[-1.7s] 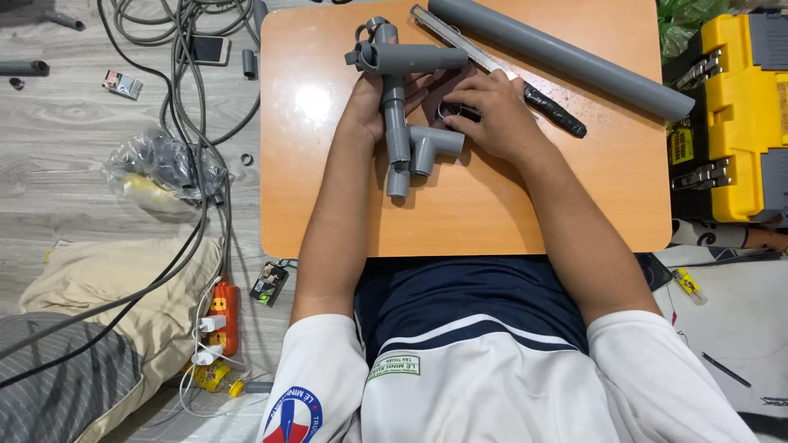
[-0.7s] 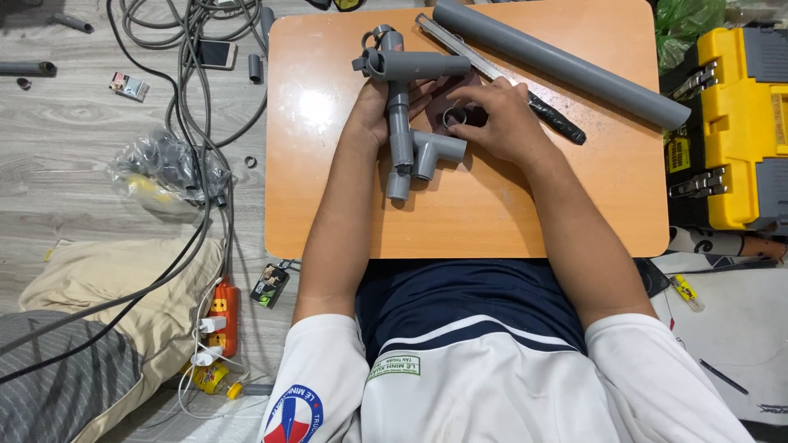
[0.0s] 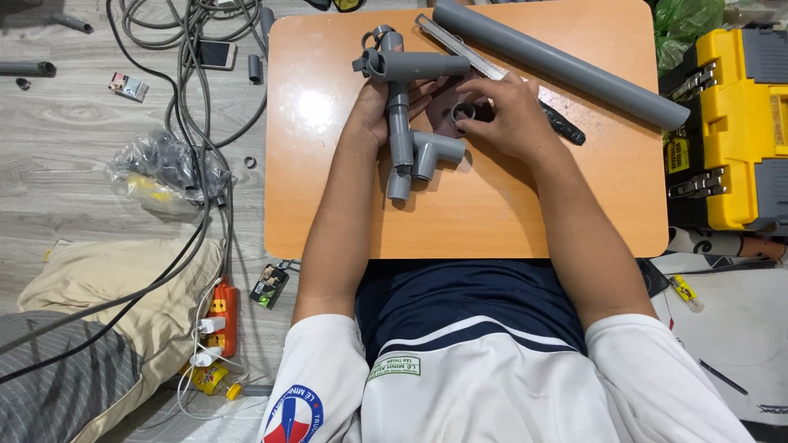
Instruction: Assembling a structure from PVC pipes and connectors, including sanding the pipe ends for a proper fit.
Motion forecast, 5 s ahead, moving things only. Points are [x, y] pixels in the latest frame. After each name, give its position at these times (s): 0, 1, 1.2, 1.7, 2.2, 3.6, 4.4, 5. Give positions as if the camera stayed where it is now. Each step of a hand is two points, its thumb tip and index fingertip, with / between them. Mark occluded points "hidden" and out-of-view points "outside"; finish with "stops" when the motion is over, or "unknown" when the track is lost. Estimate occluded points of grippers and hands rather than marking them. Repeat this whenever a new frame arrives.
small gray PVC ring: [463, 114] [458, 120] [454, 121] [457, 120] [458, 116] [452, 118] [447, 117] [443, 115]
right hand: [461, 128]/[459, 95] [458, 137]/[454, 96] [456, 137]/[451, 99] [459, 137]/[454, 97] [459, 131]/[456, 94] [458, 133]/[450, 103] [451, 128]/[444, 99] [448, 127]/[437, 101]

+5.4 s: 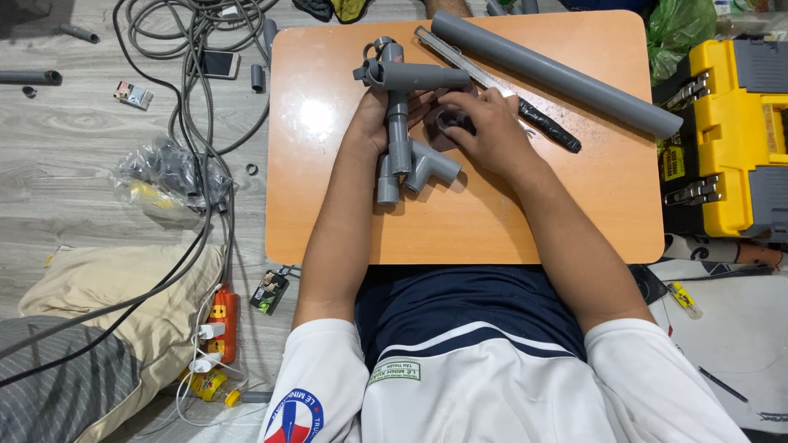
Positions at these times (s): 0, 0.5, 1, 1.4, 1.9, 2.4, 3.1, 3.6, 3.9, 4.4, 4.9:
small gray PVC ring: [447, 121] [452, 123] [445, 128] [444, 128] [442, 139] [439, 137] [439, 129] [437, 139] [436, 139] [445, 123] [438, 136]
right hand: [449, 133]/[443, 106] [454, 134]/[448, 109] [447, 141]/[439, 114] [446, 138]/[442, 114] [443, 154]/[434, 123] [440, 152]/[433, 122] [442, 143]/[436, 116] [440, 152]/[433, 122] [439, 152]/[432, 126] [445, 136]/[443, 106] [443, 147]/[437, 123]

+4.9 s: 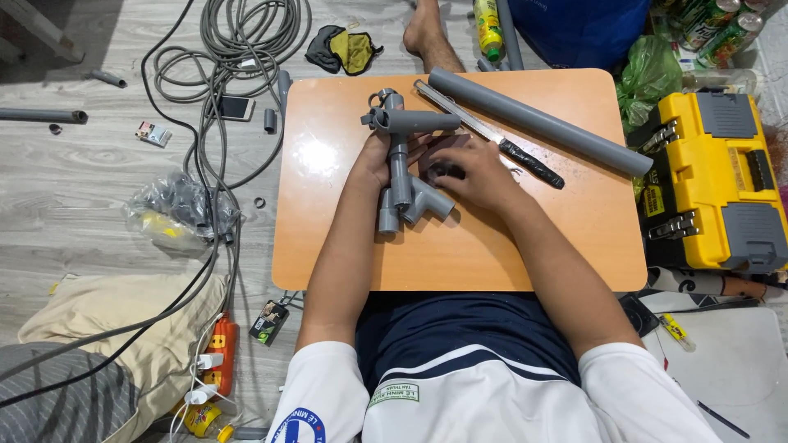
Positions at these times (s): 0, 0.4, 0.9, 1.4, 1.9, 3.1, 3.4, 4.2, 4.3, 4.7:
right hand: [440, 181]/[435, 160] [438, 185]/[433, 161] [440, 183]/[435, 160] [449, 174]/[446, 147] [444, 178]/[441, 154] [438, 186]/[434, 160] [445, 177]/[442, 151] [445, 178]/[442, 152] [442, 180]/[439, 152] [434, 185]/[430, 163]

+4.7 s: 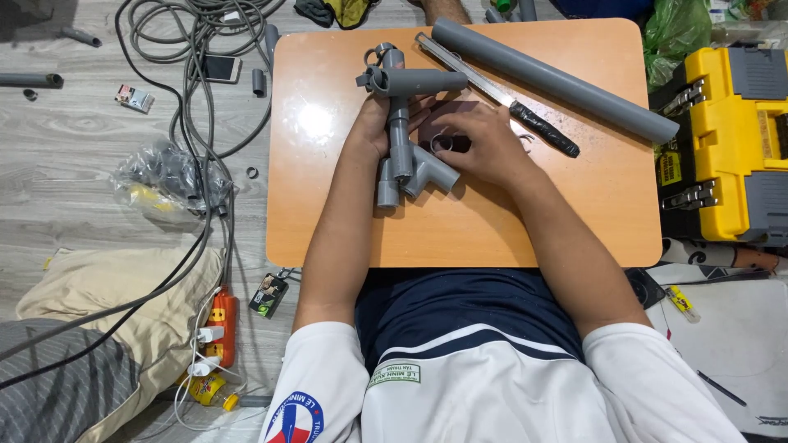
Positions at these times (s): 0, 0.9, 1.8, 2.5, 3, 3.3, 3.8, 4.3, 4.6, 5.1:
small gray PVC ring: [441, 144] [455, 133] [451, 133] [472, 122] [475, 124] [470, 127] [468, 131] [449, 136] [452, 143] [441, 146]
right hand: [439, 155]/[435, 130] [452, 146]/[451, 120] [452, 145]/[446, 115] [471, 133]/[467, 103] [472, 136]/[468, 106] [467, 142]/[462, 108] [467, 142]/[461, 110] [450, 150]/[446, 124] [454, 163]/[446, 130] [444, 159]/[437, 131]

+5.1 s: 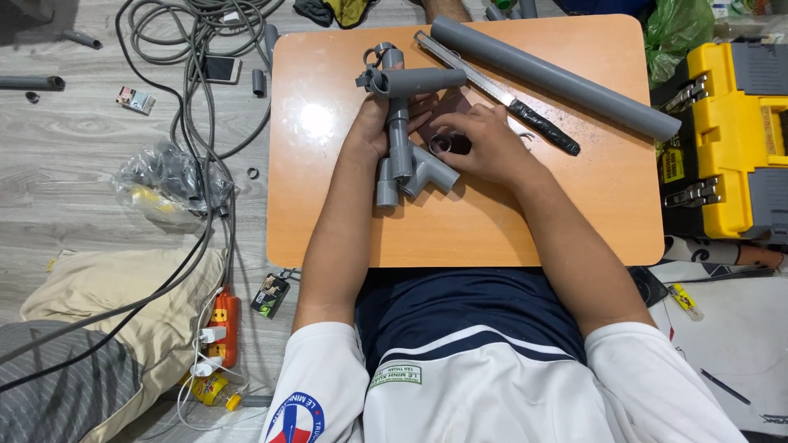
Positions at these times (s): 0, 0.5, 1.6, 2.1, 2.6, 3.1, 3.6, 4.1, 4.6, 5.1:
small gray PVC ring: [440, 145] [441, 135] [437, 141] [433, 141] [442, 129] [439, 130] [439, 133] [438, 137] [445, 130] [446, 120]
right hand: [442, 158]/[435, 129] [440, 150]/[436, 120] [440, 155]/[432, 126] [435, 155]/[427, 126] [442, 139]/[436, 110] [441, 143]/[435, 115] [443, 148]/[433, 115] [441, 153]/[431, 121] [445, 148]/[438, 117] [445, 130]/[440, 106]

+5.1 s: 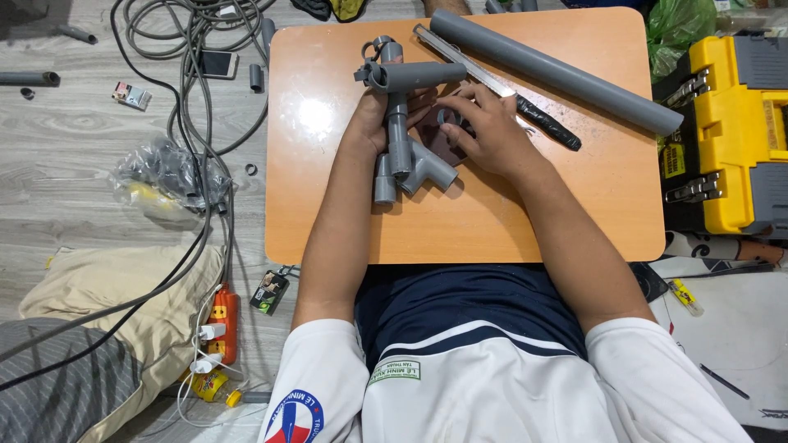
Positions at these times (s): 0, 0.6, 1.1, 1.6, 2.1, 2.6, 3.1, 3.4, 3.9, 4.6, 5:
gray PVC pipe assembly with rings: [396, 94] [396, 93] [396, 95] [396, 94] [396, 94] [385, 91] [334, 78] [326, 75] [386, 94] [368, 105] [368, 105]
small gray PVC ring: [447, 118] [450, 123] [454, 123] [453, 119] [455, 123] [467, 102] [472, 98] [471, 98] [466, 100] [460, 102] [453, 98]
left hand: [397, 65]/[418, 77] [396, 65]/[419, 78] [396, 68]/[418, 79] [397, 65]/[418, 77] [396, 67]/[417, 77] [378, 67]/[403, 72] [316, 51]/[345, 49] [325, 42]/[334, 57] [401, 93]/[377, 101] [444, 90]/[419, 78] [451, 100]/[439, 106]
right hand: [446, 128]/[441, 104] [446, 126]/[447, 114] [457, 118]/[462, 105] [451, 130]/[455, 106] [465, 118]/[473, 125] [477, 99]/[479, 103] [480, 95]/[482, 103] [480, 98]/[480, 104] [475, 99]/[477, 105] [470, 103]/[475, 108] [461, 111]/[462, 111]

